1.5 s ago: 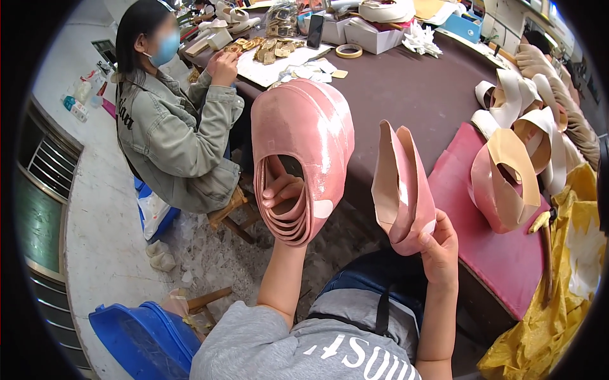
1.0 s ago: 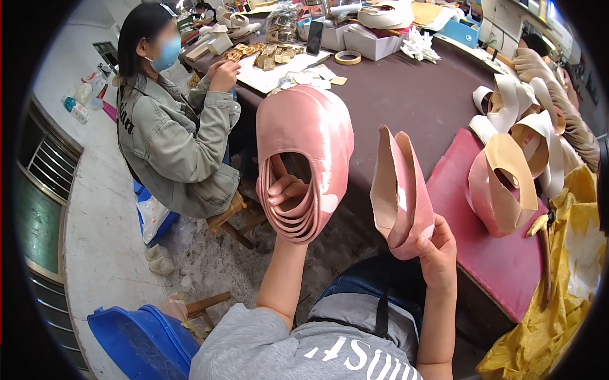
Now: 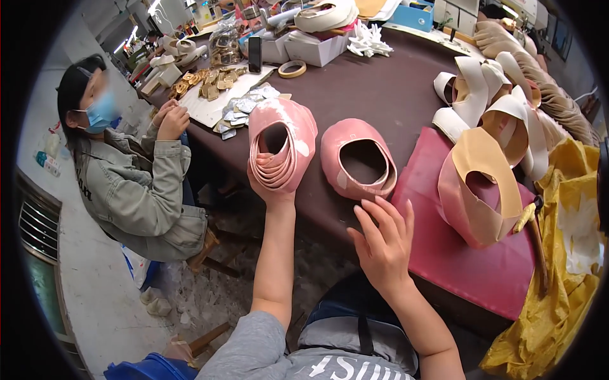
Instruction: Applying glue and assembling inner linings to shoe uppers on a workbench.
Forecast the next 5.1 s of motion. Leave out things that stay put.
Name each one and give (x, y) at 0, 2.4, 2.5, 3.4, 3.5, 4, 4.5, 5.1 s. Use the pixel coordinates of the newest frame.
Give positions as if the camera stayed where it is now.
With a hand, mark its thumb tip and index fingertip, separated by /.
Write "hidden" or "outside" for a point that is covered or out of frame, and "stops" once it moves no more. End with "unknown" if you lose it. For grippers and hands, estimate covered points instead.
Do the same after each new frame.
stack of nested pink shoe uppers: (284, 142) (283, 155) (283, 155) (280, 152) (278, 152) (281, 167) (272, 174) (262, 155)
glossy pink shoe upper: (358, 155) (370, 154) (367, 156) (362, 162) (362, 162) (370, 157) (373, 160) (313, 185)
left hand: (251, 159)/(252, 156) (259, 182)/(257, 171) (259, 182)/(257, 169) (258, 179)/(255, 150) (257, 183)/(254, 153) (259, 195)/(252, 200) (253, 193)/(243, 197) (268, 202)/(286, 183)
right hand: (357, 225)/(357, 204) (398, 214)/(401, 206) (393, 216)/(396, 207) (378, 219)/(374, 197) (375, 220)/(376, 196) (337, 236)/(340, 208) (378, 210)/(376, 194) (350, 254)/(352, 247)

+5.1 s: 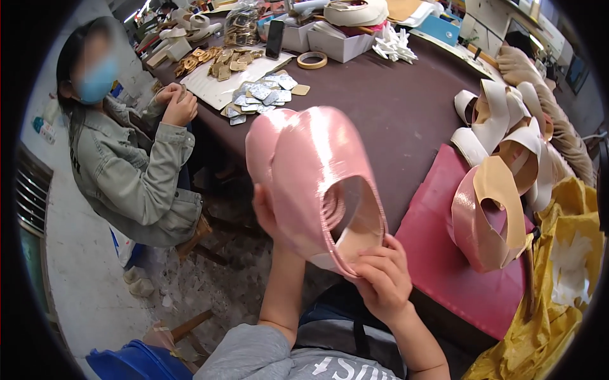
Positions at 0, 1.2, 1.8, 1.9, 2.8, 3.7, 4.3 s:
stack of nested pink shoe uppers: (266, 147) (359, 111) stops
pink shoe upper with tan lining: (488, 214) (496, 198) (504, 231) (515, 225) (468, 228) (483, 218) (471, 218)
left hand: (268, 197)/(289, 178) (415, 177)/(413, 137) (421, 315)/(432, 310) (425, 310)/(441, 304) (453, 248)/(462, 244) (467, 248)/(473, 234) (452, 279)/(467, 262)
right hand: (354, 264)/(358, 258) (481, 231)/(489, 215) (506, 282)/(510, 273) (518, 277)/(520, 270) (481, 261)/(479, 261) (475, 261)/(474, 261) (471, 271)/(480, 242)

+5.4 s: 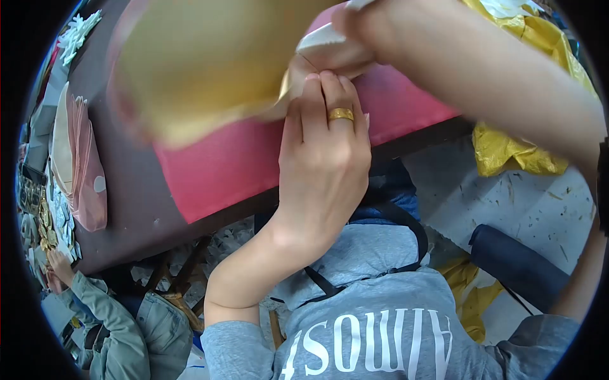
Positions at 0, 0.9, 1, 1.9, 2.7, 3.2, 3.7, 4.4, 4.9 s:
pink shoe upper with tan lining: (243, 66) (257, 106) (290, 32) (305, 33) (316, 29) (341, 18) (233, 94) (267, 63) (286, 59)
left hand: (348, 119)/(332, 89) (362, 116)/(374, 91) (360, 92)/(352, 73) (329, 118)/(339, 87) (343, 106)/(349, 75) (365, 85)/(366, 64) (257, 186)/(264, 148) (297, 153)/(300, 118) (313, 162)/(307, 118)
right hand: (354, 51)/(359, 46) (351, 55)/(325, 34) (359, 56)/(339, 37) (350, 37)/(349, 31) (393, 35)/(379, 20) (412, 44)/(404, 34) (315, 69)/(316, 65) (349, 69)/(351, 51) (348, 61)/(354, 52)

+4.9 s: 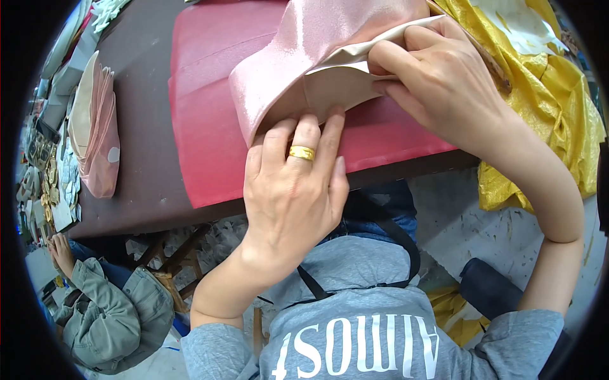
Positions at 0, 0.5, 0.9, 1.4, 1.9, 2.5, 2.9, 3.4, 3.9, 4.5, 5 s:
pink shoe upper with tan lining: (319, 66) (330, 65) (294, 73) (332, 87) (334, 106) (340, 115) (339, 121) (341, 112) (335, 107) (331, 108) (336, 119)
left hand: (327, 165)/(328, 124) (365, 145)/(363, 109) (351, 141)/(345, 93) (298, 79)/(286, 78) (290, 130)/(279, 133) (275, 141)/(283, 132) (279, 123)/(282, 116) (276, 115)/(273, 108) (289, 153)/(260, 64) (278, 158)/(243, 75) (305, 174)/(278, 93)
right hand: (374, 78)/(380, 71) (385, 81)/(388, 67) (333, 36)/(316, 15) (359, 96)/(365, 90) (394, 108)/(394, 103) (411, 97)/(407, 88) (394, 102)/(390, 95) (380, 86)/(381, 78) (338, 91)/(340, 70) (324, 110)/(326, 85) (325, 119)/(324, 97)

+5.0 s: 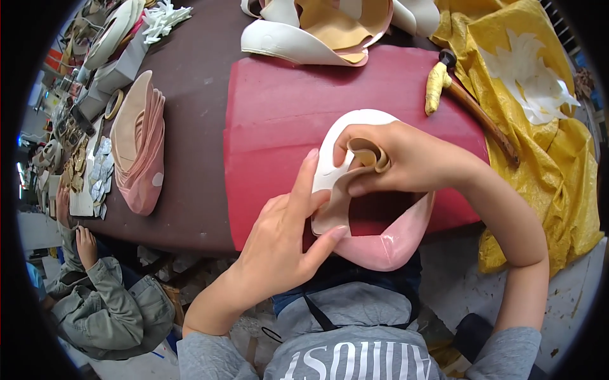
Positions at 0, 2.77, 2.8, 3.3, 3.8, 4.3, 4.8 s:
pink shoe upper with tan lining: (366, 190) (368, 175) (368, 175) (367, 174) (368, 184) (377, 193) (374, 192)
left hand: (335, 231)/(323, 164) (374, 238)/(347, 166) (374, 238)/(348, 166) (382, 224)/(360, 157) (387, 216)/(367, 162) (375, 212)/(368, 163) (376, 208)/(385, 167)
right hand: (357, 188)/(359, 169) (378, 135)/(384, 129) (376, 136)/(382, 129) (392, 136)/(398, 132) (406, 143)/(413, 135) (412, 161)/(416, 149) (418, 174)/(413, 150)

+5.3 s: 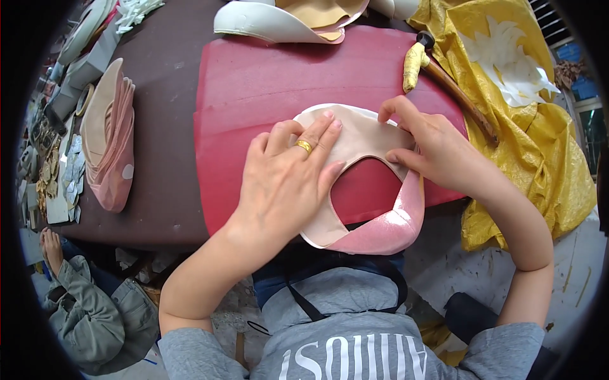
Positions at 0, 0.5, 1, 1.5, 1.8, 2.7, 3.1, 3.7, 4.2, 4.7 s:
pink shoe upper with tan lining: (360, 178) (354, 179) (347, 108) (334, 122) (340, 119) (334, 158) (333, 151) (340, 141) (311, 128) (313, 128)
left hand: (332, 164)/(334, 121) (320, 171)/(321, 140) (352, 187)/(357, 166) (321, 205)/(339, 196) (318, 184)/(330, 181) (266, 193)/(295, 171) (270, 193)/(295, 174) (304, 204)/(326, 184) (299, 206)/(315, 184) (319, 211)/(328, 181)
right hand: (398, 155)/(389, 123) (394, 146)/(382, 117) (396, 156)/(384, 137) (358, 176)/(349, 168) (366, 170)/(347, 150) (362, 201)/(343, 173) (360, 218)/(343, 178) (392, 194)/(383, 170) (371, 193)/(374, 167) (355, 200)/(357, 189)

